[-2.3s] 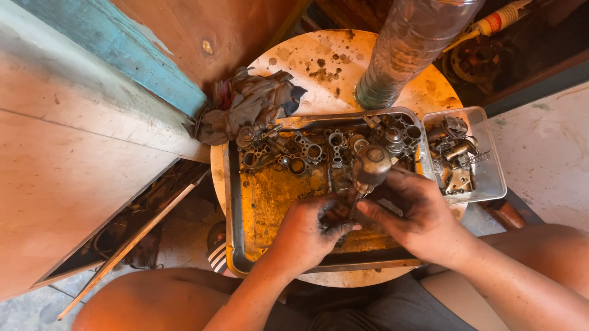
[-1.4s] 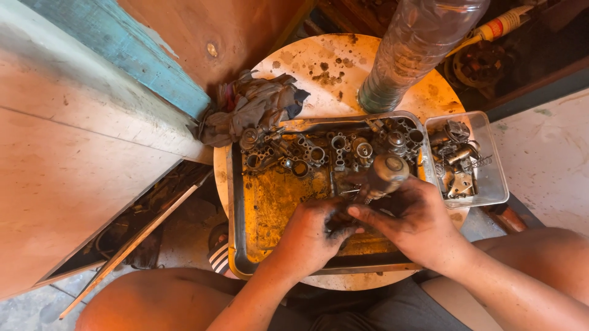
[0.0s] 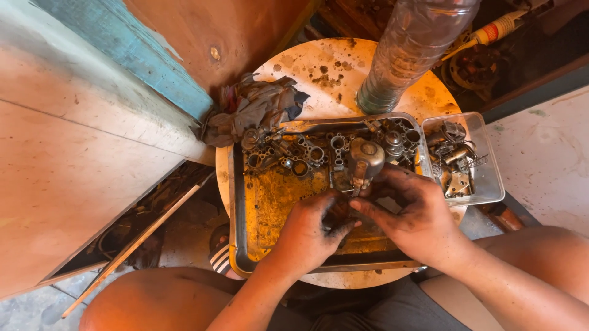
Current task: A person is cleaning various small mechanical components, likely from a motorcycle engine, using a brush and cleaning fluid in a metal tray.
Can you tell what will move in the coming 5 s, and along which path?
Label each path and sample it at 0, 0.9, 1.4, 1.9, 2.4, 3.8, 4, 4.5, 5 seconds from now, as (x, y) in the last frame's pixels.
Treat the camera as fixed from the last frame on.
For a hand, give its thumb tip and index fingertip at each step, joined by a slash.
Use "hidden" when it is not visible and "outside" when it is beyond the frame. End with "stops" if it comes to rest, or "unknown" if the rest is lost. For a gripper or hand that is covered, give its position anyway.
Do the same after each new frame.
large screwdriver with worn handle: (361, 177) (374, 181) (380, 178) (368, 178) (353, 166) (384, 174) (384, 176) (434, 136) (431, 137)
left hand: (360, 228)/(353, 210) (355, 225)/(355, 199) (330, 235)/(333, 214) (330, 232)/(331, 217) (337, 222)/(337, 219) (350, 224)/(351, 213) (334, 233)/(343, 209) (336, 233)/(328, 211) (346, 219)/(329, 208)
right hand: (353, 209)/(355, 189) (342, 204)/(339, 185) (345, 206)/(349, 164) (340, 205)/(357, 189) (346, 194)/(341, 178) (344, 202)/(354, 175) (348, 201)/(355, 175) (386, 155)/(406, 127) (383, 159)/(401, 128)

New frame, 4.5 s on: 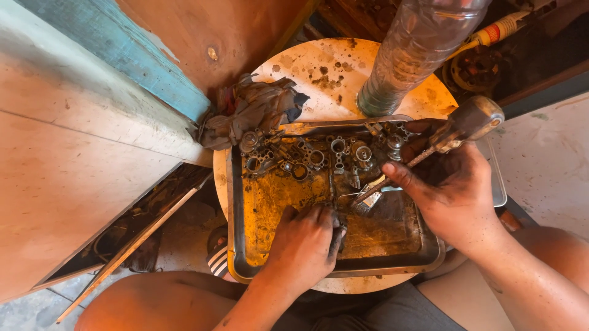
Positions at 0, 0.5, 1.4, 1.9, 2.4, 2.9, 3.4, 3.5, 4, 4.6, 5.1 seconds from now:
large screwdriver with worn handle: (440, 145) (438, 146) (445, 146) (449, 148) (431, 139) (365, 187) (341, 194) (340, 194) (350, 198) stops
greasy metal carburetor body: (335, 228) (337, 228) (339, 226) (327, 212) (328, 205) (335, 208) (334, 218) (335, 219) (341, 225) (338, 223) (332, 218)
clear plastic bottle with blue cap: (418, 52) (418, 52) (418, 52) (418, 52) (418, 52) (418, 52) (418, 52) (418, 52) (418, 52) (457, 49) (463, 147)
left hand: (337, 239)/(328, 217) (348, 226)/(330, 214) (358, 238)/(338, 215) (343, 238)/(341, 223) (347, 228)/(339, 217) (339, 243)/(353, 219) (328, 237)/(346, 217) (324, 236)/(344, 218) (334, 242)/(336, 212) (340, 240)/(347, 205) (321, 222)/(332, 200)
right hand: (390, 164)/(411, 134) (386, 167)/(406, 135) (394, 167)/(416, 135) (399, 165)/(418, 149) (388, 164)/(404, 148) (382, 209)/(379, 190) (379, 212)/(354, 187) (378, 211)/(354, 190) (408, 91)/(506, 13) (422, 89)/(507, 20) (460, 175)/(425, 127)

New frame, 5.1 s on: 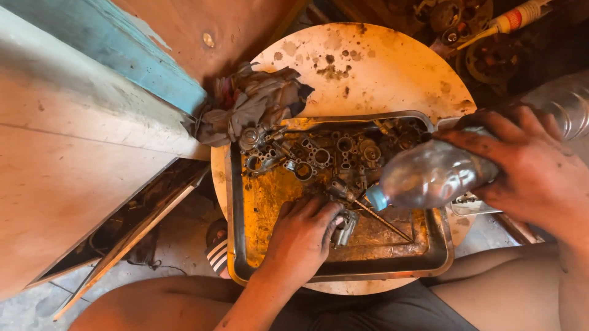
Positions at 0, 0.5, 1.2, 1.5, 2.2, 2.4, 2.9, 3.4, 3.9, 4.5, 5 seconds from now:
greasy metal carburetor body: (339, 224) (338, 222) (337, 224) (338, 225) (338, 226) (339, 227) (341, 225) (341, 228) (328, 217) (285, 215) (275, 214)
clear plastic bottle with blue cap: (483, 152) (477, 150) (473, 153) (474, 154) (475, 157) (476, 157) (460, 163) (562, 73) (570, 82) (444, 176) (429, 179)
left hand: (327, 229)/(339, 205) (322, 232)/(337, 204) (321, 234)/(336, 203) (321, 235)/(337, 203) (327, 233)/(337, 204) (332, 229)/(337, 203) (354, 259)/(336, 198) (348, 257)/(337, 201) (340, 235)/(327, 205) (261, 208)/(294, 192) (248, 210)/(271, 197)
right hand: (479, 184)/(444, 131) (470, 191)/(421, 149) (475, 189)/(419, 151) (470, 193)/(417, 156) (467, 193)/(420, 156) (469, 197)/(420, 156) (451, 200)/(424, 128) (538, 90)/outside outside (434, 221)/(414, 143) (430, 212)/(378, 162)

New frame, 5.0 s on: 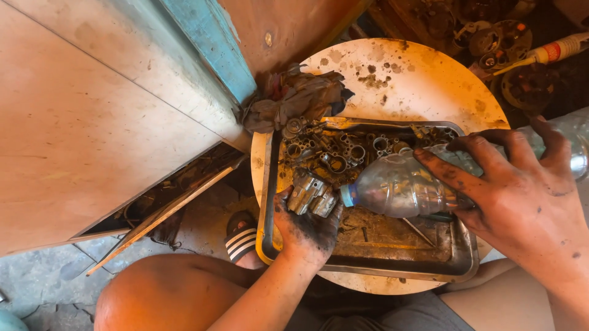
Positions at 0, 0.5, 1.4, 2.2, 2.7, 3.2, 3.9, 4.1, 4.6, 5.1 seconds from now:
greasy metal carburetor body: (313, 194) (315, 195) (341, 198) (341, 215) stops
clear plastic bottle with blue cap: (465, 173) (467, 174) (471, 161) (461, 208) (464, 227) (459, 228) (461, 224) (466, 222) (564, 94) (464, 59)
left hand: (290, 186)/(310, 179) (292, 187)/(312, 179) (349, 207)/(335, 179) (349, 249)/(328, 191) (335, 246)/(322, 200) (334, 246)/(323, 205) (333, 246)/(323, 205) (337, 256)/(323, 207) (342, 252)/(340, 216) (339, 251)/(341, 237)
right hand: (462, 206)/(420, 150) (464, 210)/(419, 152) (463, 197)/(462, 119) (472, 225)/(439, 164) (485, 249)/(429, 190) (482, 242)/(422, 189) (475, 242)/(422, 184) (466, 241)/(438, 178) (532, 138)/(555, 98) (435, 81)/(490, 40)

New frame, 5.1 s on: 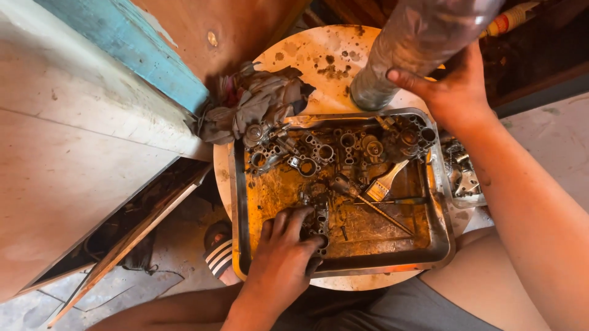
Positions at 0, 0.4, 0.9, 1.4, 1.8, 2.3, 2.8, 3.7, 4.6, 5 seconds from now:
greasy metal carburetor body: (316, 219) (315, 227) (316, 227) (318, 227) (317, 219) (309, 223) (309, 223) (316, 230) (309, 243) (314, 243)
clear plastic bottle with blue cap: (419, 44) (415, 48) (400, 52) (197, 239) stops
paintbrush with glossy orange-red handle: (386, 182) (386, 182) (386, 182) (386, 182) (386, 182) (385, 193) (375, 200) (392, 202) (372, 197) (362, 203)
left hand: (318, 261)/(319, 247) (298, 261)/(316, 245) (312, 261)/(319, 227) (309, 263)/(320, 252) (313, 252)/(321, 224) (299, 269)/(285, 202) (303, 273)/(287, 208) (317, 268)/(312, 209) (312, 277)/(331, 211) (320, 279)/(316, 227)
right hand: (393, 74)/(442, 26) (395, 74)/(425, 34) (384, 83)/(405, 42) (455, 85)/(469, 43) (416, 192)/(394, 177) (412, 182)/(394, 179) (411, 194)/(385, 185) (392, 221)/(378, 204) (381, 207)/(363, 191) (368, 217)/(350, 199)

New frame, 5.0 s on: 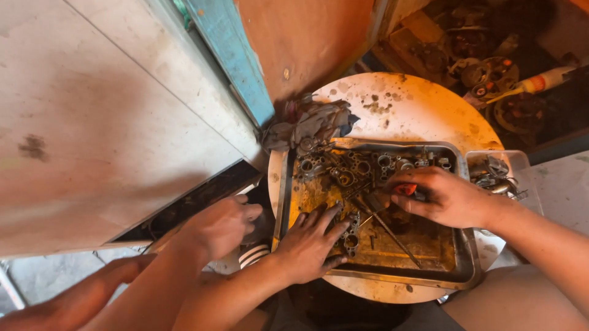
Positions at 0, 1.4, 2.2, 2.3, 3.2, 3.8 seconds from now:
greasy metal carburetor body: (346, 232) (343, 225) (339, 227) stops
paintbrush with glossy orange-red handle: (391, 195) (386, 197) (379, 193) (375, 197) (362, 215) (363, 210)
left hand: (347, 261)/(349, 219) (328, 249)/(339, 215) (320, 251)/(332, 210) (322, 252)/(331, 211) (323, 251)/(333, 216) (323, 252)/(332, 217)
right hand: (395, 204)/(381, 191) (386, 203)/(381, 193) (386, 202)/(379, 197) (390, 202)/(380, 197) (379, 210)/(370, 212) (377, 211)/(370, 213)

